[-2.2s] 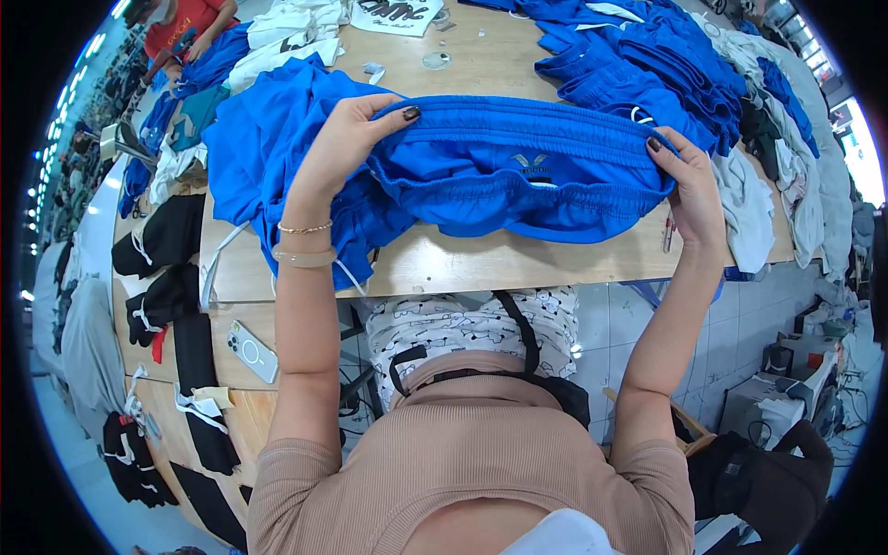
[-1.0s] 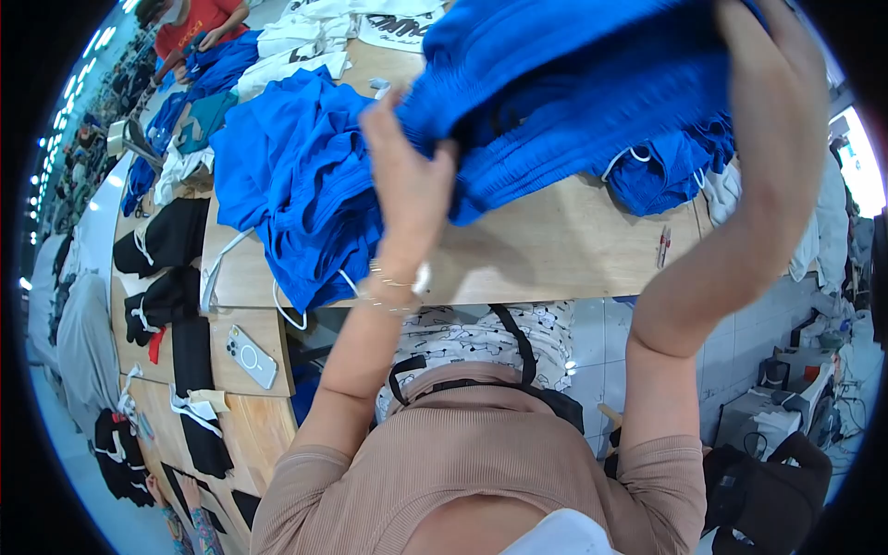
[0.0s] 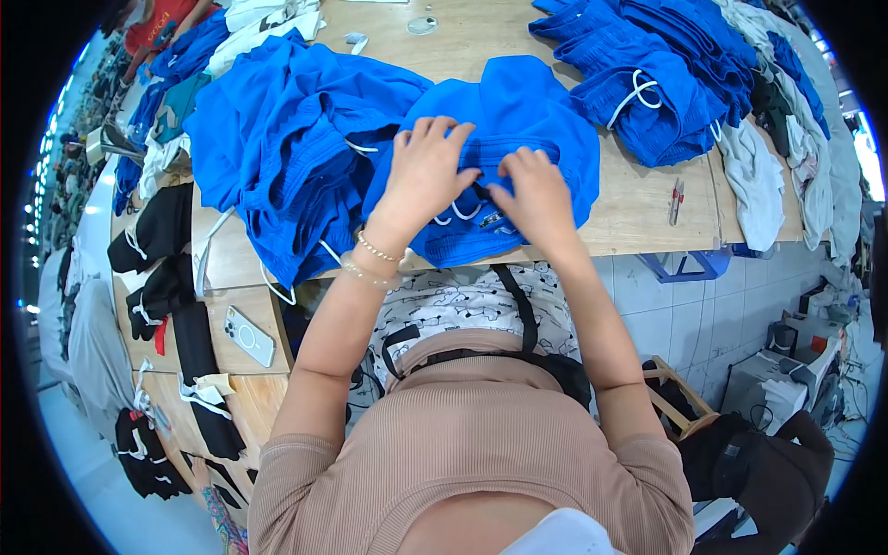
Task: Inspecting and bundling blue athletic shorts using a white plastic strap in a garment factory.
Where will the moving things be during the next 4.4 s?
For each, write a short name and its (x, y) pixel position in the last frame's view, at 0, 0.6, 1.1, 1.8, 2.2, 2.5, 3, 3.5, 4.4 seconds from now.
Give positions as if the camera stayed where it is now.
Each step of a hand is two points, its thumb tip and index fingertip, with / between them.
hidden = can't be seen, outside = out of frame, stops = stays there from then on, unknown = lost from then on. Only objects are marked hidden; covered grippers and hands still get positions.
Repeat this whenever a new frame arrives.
blue athletic shorts: (497, 153) (497, 158) (501, 155) (482, 157) (494, 169) (501, 172) (499, 184) stops
left hand: (465, 169)/(467, 126) (481, 157)/(503, 140) (435, 157)/(447, 124) (428, 114)/(445, 118) (473, 143)/(460, 124) (442, 122)/(448, 122) (440, 126)/(455, 132) (456, 180)/(463, 173) (435, 164)/(427, 150)
right hand: (501, 184)/(507, 172) (553, 112)/(549, 111) (580, 100)/(569, 93) (482, 176)/(468, 137) (486, 128)/(484, 139) (499, 141)/(500, 141) (546, 146)/(539, 135) (541, 156)/(538, 131) (536, 150)/(524, 145)

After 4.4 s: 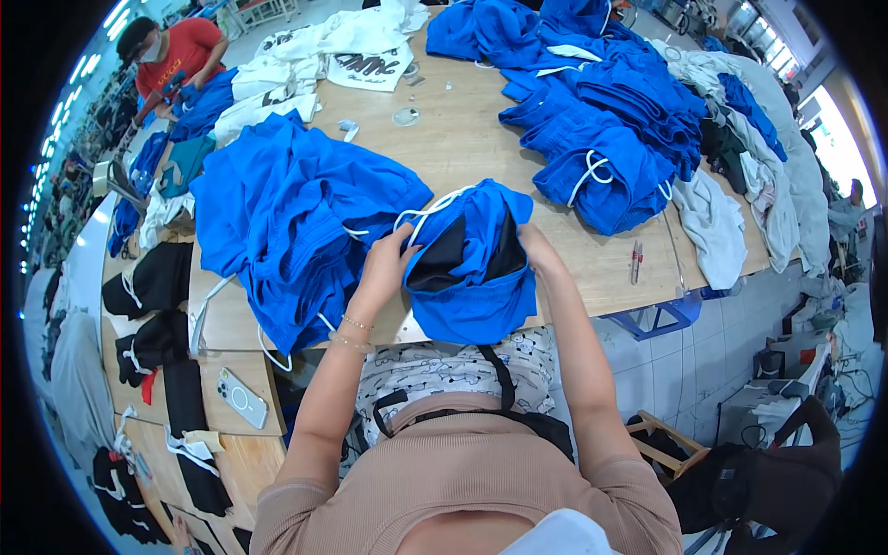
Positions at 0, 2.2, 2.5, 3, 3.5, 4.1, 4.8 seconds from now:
blue athletic shorts: (472, 264) (280, 70) (245, 165) (263, 227) hidden hidden hidden
white strap: (204, 305) (204, 305) (204, 305) (204, 305) (204, 305) (241, 297) (218, 206)
left hand: (418, 248)/(411, 235) (272, 117)/(265, 94) (227, 146)/(224, 124) (310, 200)/(304, 189) (228, 329)/(230, 325) (237, 305)/(234, 306) (183, 176)/(199, 188)

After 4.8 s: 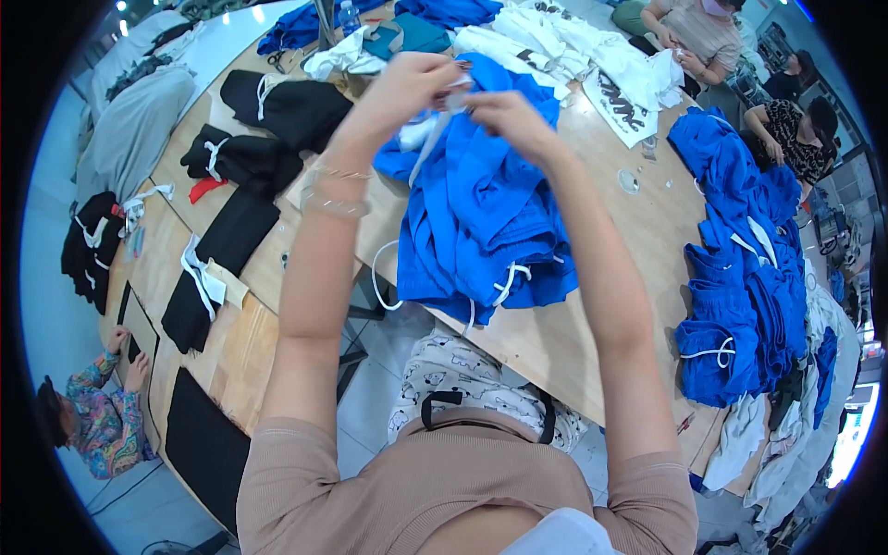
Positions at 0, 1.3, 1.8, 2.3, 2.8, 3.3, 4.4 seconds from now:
white strap: (441, 114) (481, 117) (493, 153) (569, 217) (666, 311) (750, 332) (642, 305)
left hand: (462, 67)/(463, 91) (463, 116)/(469, 117) (342, 129)/(351, 134) (353, 152)/(354, 162) (474, 231)/(459, 235) (627, 251)/(616, 265) (545, 217)/(544, 228)
right hand: (473, 117)/(456, 106) (503, 119)/(484, 114) (593, 122)/(593, 120) (704, 210)/(703, 216) (715, 271)/(713, 267) (723, 191)/(717, 190) (597, 256)/(592, 256)

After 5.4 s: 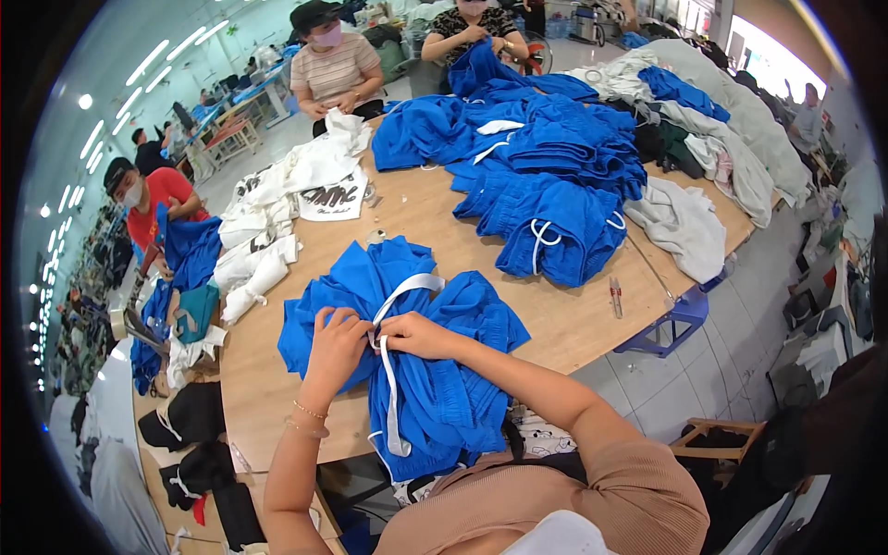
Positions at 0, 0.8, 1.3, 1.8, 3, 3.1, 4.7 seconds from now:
bundle of blue shorts: (402, 354) (402, 354) (402, 354) (402, 354) (404, 360) (403, 359) (514, 311)
white strap: (382, 340) (386, 358) (388, 353) (378, 359) (399, 343) (399, 343) (594, 210)
left hand: (365, 343)/(368, 331) (301, 361)/(303, 341) (377, 344)/(380, 341) (368, 343)/(371, 333) (360, 382)/(355, 383) (359, 382)/(353, 383) (420, 281)/(420, 253)
right hand: (385, 346)/(378, 347) (386, 340)/(379, 345) (390, 346)/(389, 343) (379, 338)/(384, 332) (459, 299)/(448, 297) (456, 299)/(447, 297) (549, 261)/(535, 257)

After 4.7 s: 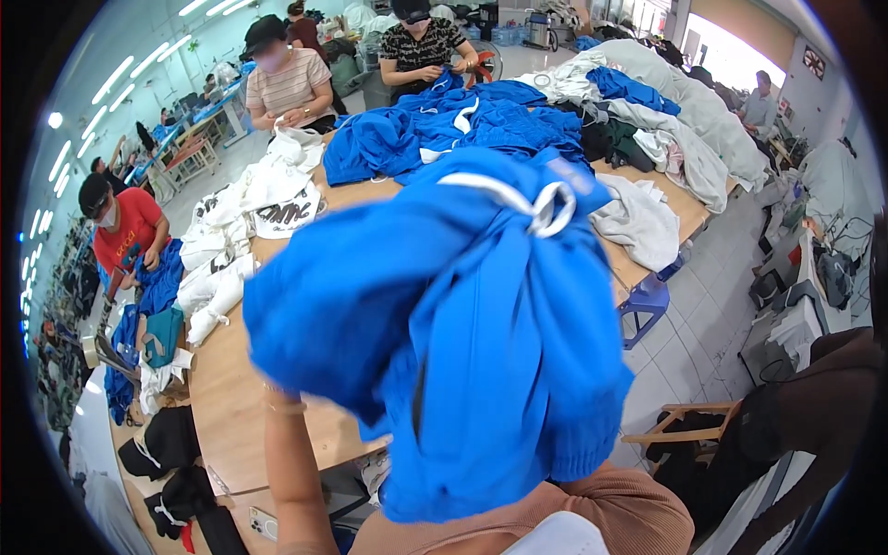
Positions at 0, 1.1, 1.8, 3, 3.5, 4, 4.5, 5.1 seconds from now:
bundle of blue shorts: (458, 312) (637, 20) (616, 75) stops
white strap: (524, 203) (646, 7) hidden hidden hidden hidden hidden hidden
bundle of blue shorts: (444, 164) (444, 164) (444, 164) (458, 243) (366, 310) (336, 357) (319, 365) (330, 371)
white strap: hidden hidden hidden (466, 200) (373, 307) (349, 351) (305, 362) (380, 357)
left hand: (355, 290)/(354, 262) (402, 414)/(386, 390) (400, 415)/(385, 391) unknown
right hand: (484, 259)/(472, 256) (655, 42)/(676, 53) (609, 104)/(634, 109) (440, 258)/(441, 256) (355, 411)/(348, 401) (438, 372)/(424, 330) (404, 360)/(394, 313) (378, 315)/(370, 309)

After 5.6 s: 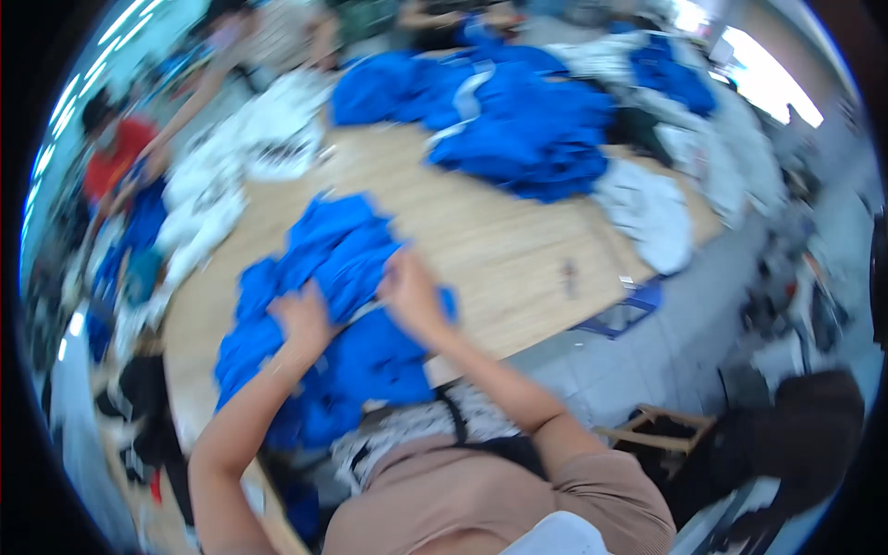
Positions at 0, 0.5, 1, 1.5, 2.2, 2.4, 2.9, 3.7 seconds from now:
bundle of blue shorts: (333, 319) (345, 291) (383, 236) (391, 278) (386, 286) (388, 280) (396, 285) (459, 254)
white strap: (364, 311) (338, 266) (287, 213) (356, 248) (352, 238) (350, 236) (360, 238) hidden
left hand: (343, 326)/(307, 280) (299, 249)/(299, 238) (330, 225)/(348, 230) (396, 318)/(397, 295) (422, 329)/(423, 314) (419, 331)/(419, 317) (349, 266)/(340, 255) (429, 237)/(407, 223)
right hand: (388, 278)/(393, 265) (406, 309)/(410, 302) (403, 308)/(402, 247) (405, 393)/(397, 370) (357, 167)/(359, 169) (349, 81)/(342, 76) (380, 204)/(377, 196) unknown

